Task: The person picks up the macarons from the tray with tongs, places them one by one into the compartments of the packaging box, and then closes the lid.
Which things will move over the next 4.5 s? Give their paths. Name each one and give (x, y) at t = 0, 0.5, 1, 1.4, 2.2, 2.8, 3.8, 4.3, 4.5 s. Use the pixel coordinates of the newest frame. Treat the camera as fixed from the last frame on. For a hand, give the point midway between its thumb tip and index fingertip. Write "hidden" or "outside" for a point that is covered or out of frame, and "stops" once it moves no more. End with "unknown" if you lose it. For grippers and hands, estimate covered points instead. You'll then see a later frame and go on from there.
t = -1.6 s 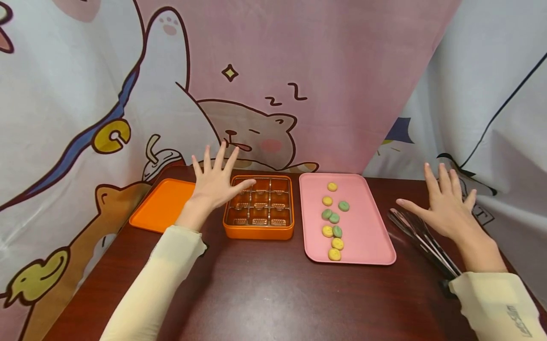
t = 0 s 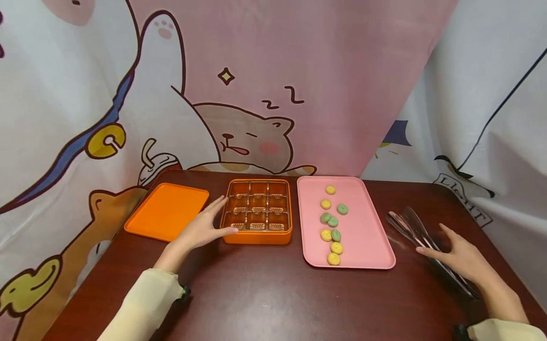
metal tongs: (429, 248) (430, 249) (433, 247) (424, 238) (381, 247) (376, 252) (372, 248) (366, 240) (359, 235)
yellow macaron: (337, 248) (337, 248) (337, 248) (337, 248) (337, 248) (337, 248) (338, 244) (336, 236) (328, 230)
right hand: (441, 234) (440, 250) (439, 253) (434, 245) (399, 257) (394, 260) (392, 258) (387, 249) (380, 244)

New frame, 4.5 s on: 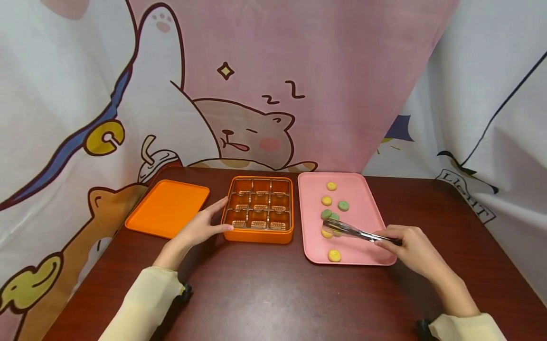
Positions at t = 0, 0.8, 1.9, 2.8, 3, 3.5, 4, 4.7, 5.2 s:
metal tongs: (361, 233) (331, 223) (313, 224) (339, 220) (349, 222) (363, 229) (371, 235) stops
yellow macaron: (329, 227) (303, 218) (284, 220) (281, 230) stops
right hand: (381, 241) (350, 230) (332, 229) (358, 229) (369, 230) (385, 238) (391, 244) stops

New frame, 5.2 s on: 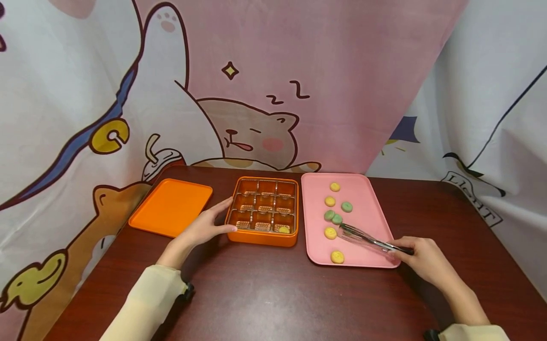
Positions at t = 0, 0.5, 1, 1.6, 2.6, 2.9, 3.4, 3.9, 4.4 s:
metal tongs: (374, 241) (375, 241) (374, 236) (362, 228) (329, 211) (323, 210) (315, 210) (317, 209) (330, 210)
green macaron: (344, 231) (345, 230) (344, 226) (332, 218) (302, 203) (296, 202) (290, 202) (287, 214) (287, 214)
right hand: (395, 250) (396, 249) (396, 245) (382, 236) (348, 219) (340, 218) (334, 218) (335, 216) (349, 218)

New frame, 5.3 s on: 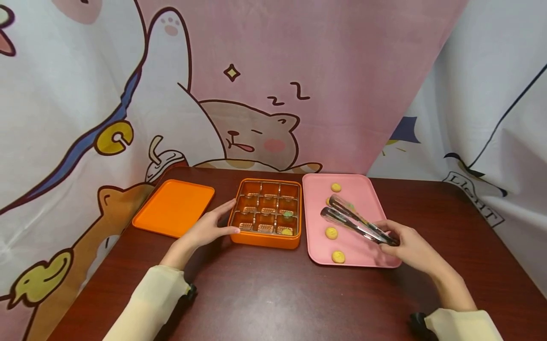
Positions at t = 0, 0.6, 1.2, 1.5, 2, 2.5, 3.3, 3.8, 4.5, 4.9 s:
metal tongs: (361, 224) (368, 233) (370, 240) (370, 242) (367, 239) (364, 229) (347, 208) (335, 205) (324, 203) (320, 203)
yellow macaron: (332, 233) (332, 233) (332, 233) (332, 233) (337, 228) (334, 216) (318, 195) (308, 191) (300, 191) (295, 191)
right hand: (381, 237) (394, 247) (396, 252) (394, 253) (394, 250) (392, 241) (371, 222) (356, 216) (342, 214) (338, 214)

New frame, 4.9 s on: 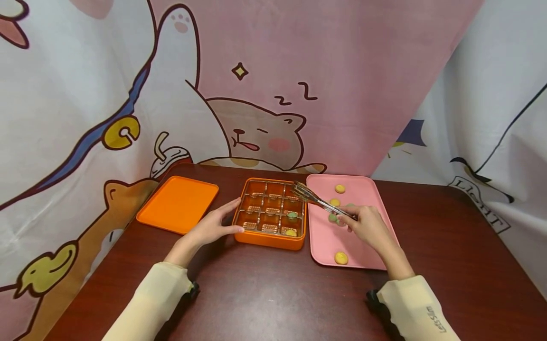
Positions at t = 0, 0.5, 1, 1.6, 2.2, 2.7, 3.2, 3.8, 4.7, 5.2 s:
metal tongs: (325, 204) (328, 201) (341, 199) (355, 196) (359, 196) (361, 198) (363, 201) (364, 204) (357, 199) (337, 195)
yellow macaron: (340, 189) (340, 189) (340, 189) (340, 189) (340, 189) (340, 189) (340, 189) (344, 189) (337, 182) (317, 178)
right hand: (343, 215) (348, 211) (361, 208) (374, 208) (379, 208) (380, 210) (381, 212) (382, 216) (376, 211) (355, 206)

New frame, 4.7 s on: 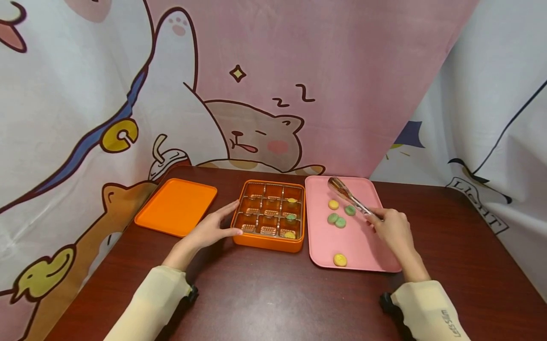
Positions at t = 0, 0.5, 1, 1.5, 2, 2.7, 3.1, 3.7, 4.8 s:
metal tongs: (356, 201) (336, 196) (313, 196) (302, 200) (299, 200) (302, 198) (312, 197) (326, 197) (361, 205)
yellow macaron: (335, 184) (315, 179) (292, 179) (280, 184) (276, 188) (274, 199) stops
right hand: (374, 213) (353, 207) (330, 207) (319, 210) (315, 212) (320, 208) (328, 209) (344, 207) (382, 217)

